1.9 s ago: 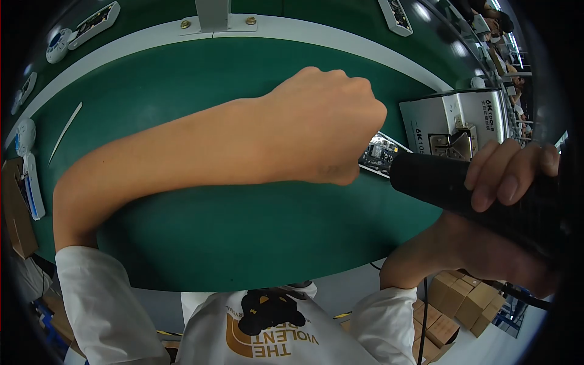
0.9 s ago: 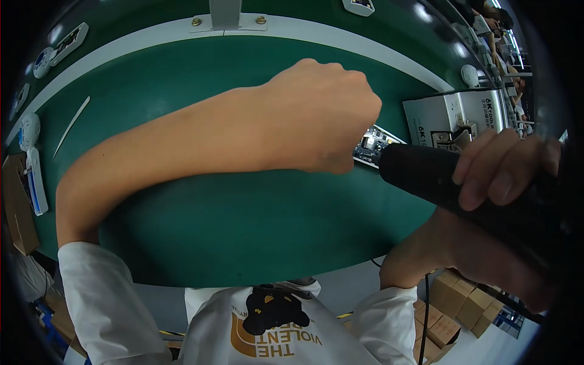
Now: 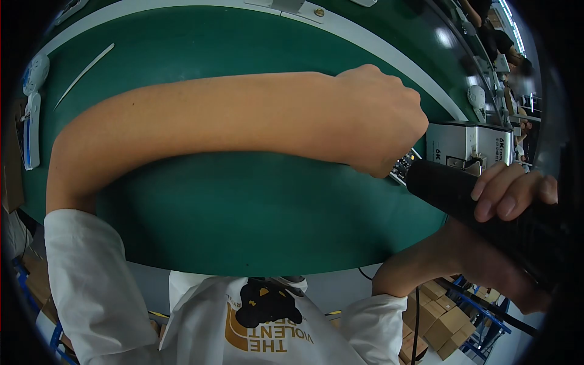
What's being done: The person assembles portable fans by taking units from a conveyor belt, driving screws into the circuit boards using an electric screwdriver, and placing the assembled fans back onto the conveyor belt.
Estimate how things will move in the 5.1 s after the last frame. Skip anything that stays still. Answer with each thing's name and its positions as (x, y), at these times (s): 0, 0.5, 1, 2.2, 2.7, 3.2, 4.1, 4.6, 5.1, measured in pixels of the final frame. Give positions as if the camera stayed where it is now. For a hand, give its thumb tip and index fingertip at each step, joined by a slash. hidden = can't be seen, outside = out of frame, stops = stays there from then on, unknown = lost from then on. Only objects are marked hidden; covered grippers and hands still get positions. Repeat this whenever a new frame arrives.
black electric screwdriver: (484, 205) (463, 213) (482, 214) (487, 203) (516, 207) (481, 224) (490, 188) (498, 189) (508, 198)
white portable fan with exposed circuit board: (397, 164) (348, 165) (352, 166) (345, 133) (355, 135) (350, 133) outside hidden hidden
left hand: (362, 151)/(364, 139) (352, 149)/(357, 139) (344, 145)/(349, 131) (338, 168)/(355, 143) (351, 157)/(350, 144) (338, 154)/(359, 130) (167, 9)/outside outside unknown
right hand: (497, 353)/(542, 189) (474, 351)/(510, 201) (521, 327)/(534, 197) (528, 280)/(521, 162) (536, 279)/(540, 199) (505, 312)/(514, 208) (520, 238)/(499, 149) (520, 233)/(492, 142) (527, 246)/(494, 140)

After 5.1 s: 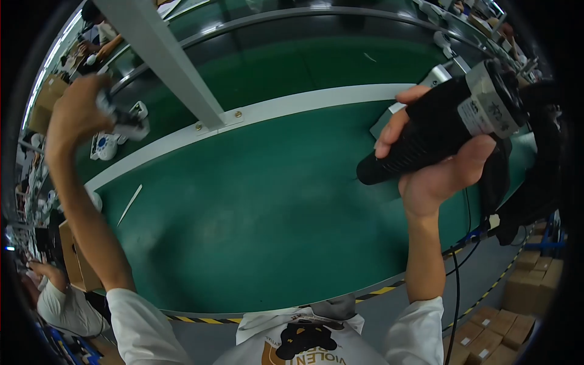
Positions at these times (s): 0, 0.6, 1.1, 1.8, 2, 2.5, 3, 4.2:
black electric screwdriver: (441, 125) (508, 115) (470, 112) (492, 134) (454, 116) (475, 133) (488, 160) (479, 147)
white portable fan with exposed circuit board: (119, 115) (331, 172) (328, 170) (273, 63) (281, 45) (224, 44) stops
left hand: (100, 126)/(103, 80) (315, 184)/(316, 149) (319, 183)/(322, 151) (280, 74)/(257, 59) (282, 49)/(268, 36) (369, 129)/(378, 119) (393, 129)/(399, 118) (425, 71)/(431, 68)

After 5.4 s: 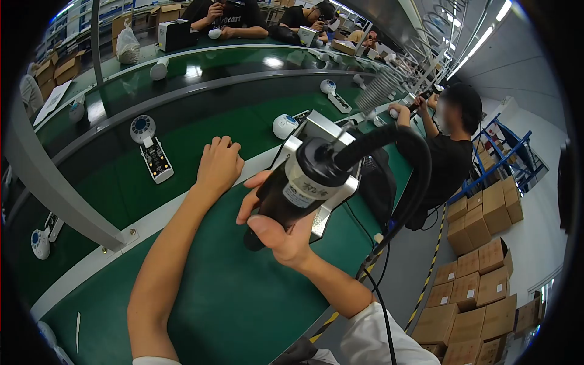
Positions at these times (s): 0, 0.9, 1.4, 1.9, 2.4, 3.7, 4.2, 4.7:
black electric screwdriver: (294, 192) (398, 163) stops
left hand: (236, 156)/(235, 153) (278, 142)/(274, 138) (295, 118)/(287, 108) (323, 143)/(323, 135) (316, 140)/(317, 134) (330, 145)/(325, 136) (331, 144)/(324, 135) (330, 138)/(322, 128)
right hand: (246, 224)/(248, 180) (277, 343)/(268, 323) (286, 308)/(278, 299) (313, 279)/(309, 266) (300, 263)/(305, 253) (306, 262)/(310, 254) (291, 270)/(294, 263) (266, 287)/(267, 281)

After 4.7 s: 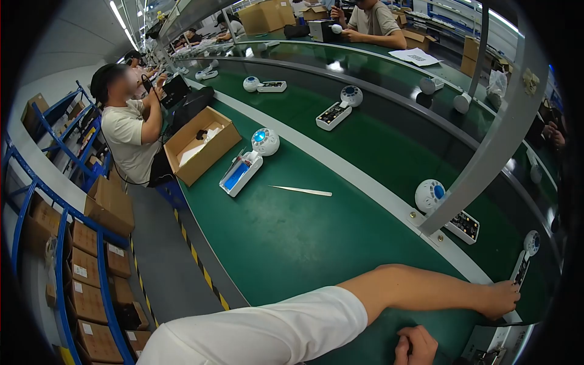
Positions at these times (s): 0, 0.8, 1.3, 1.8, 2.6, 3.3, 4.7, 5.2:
left hand: (497, 317)/(505, 306) (494, 318)/(502, 309) (500, 312)/(505, 308) (503, 313)/(508, 310) (499, 317)/(504, 312) (499, 316)/(505, 311) (518, 285)/(532, 285) (459, 336)/(489, 326)
right hand: (368, 309)/(374, 308) (397, 341)/(403, 339) (407, 338)/(412, 335) (410, 344)/(417, 346) (433, 340)/(434, 340) (444, 336)/(445, 334) (435, 358)/(445, 360) unknown

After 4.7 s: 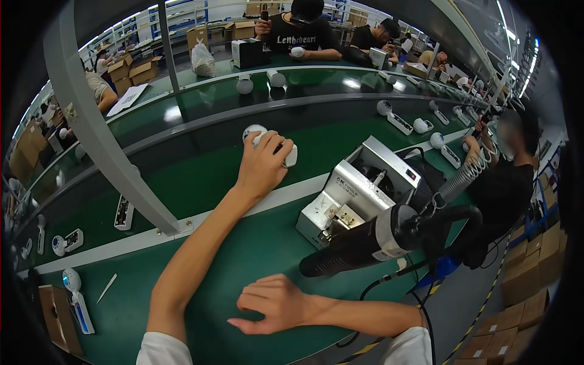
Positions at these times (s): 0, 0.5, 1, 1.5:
black electric screwdriver: (363, 243) (361, 231) (371, 228) (377, 217)
white portable fan with exposed circuit board: (270, 146) (189, 268) (185, 276) (196, 274)
left hand: (282, 165)/(293, 146) (251, 273)/(261, 236) (219, 282)/(222, 259) (242, 288)/(237, 264)
right hand: (233, 318)/(250, 309) (339, 296)/(382, 241) (346, 247)/(334, 196) (467, 251)/(331, 141)

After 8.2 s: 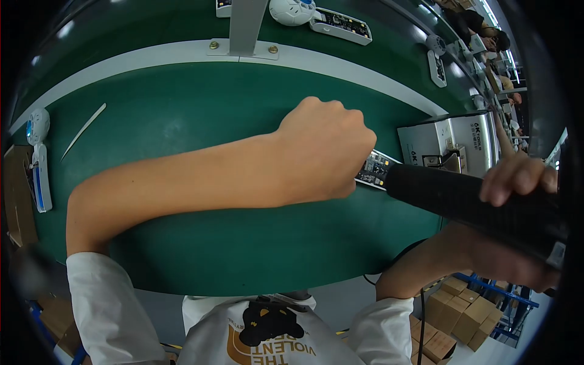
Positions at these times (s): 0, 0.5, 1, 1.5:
left hand: (335, 162)/(332, 153) (342, 178)/(326, 157) (334, 171)/(328, 157) (338, 177)/(332, 158)

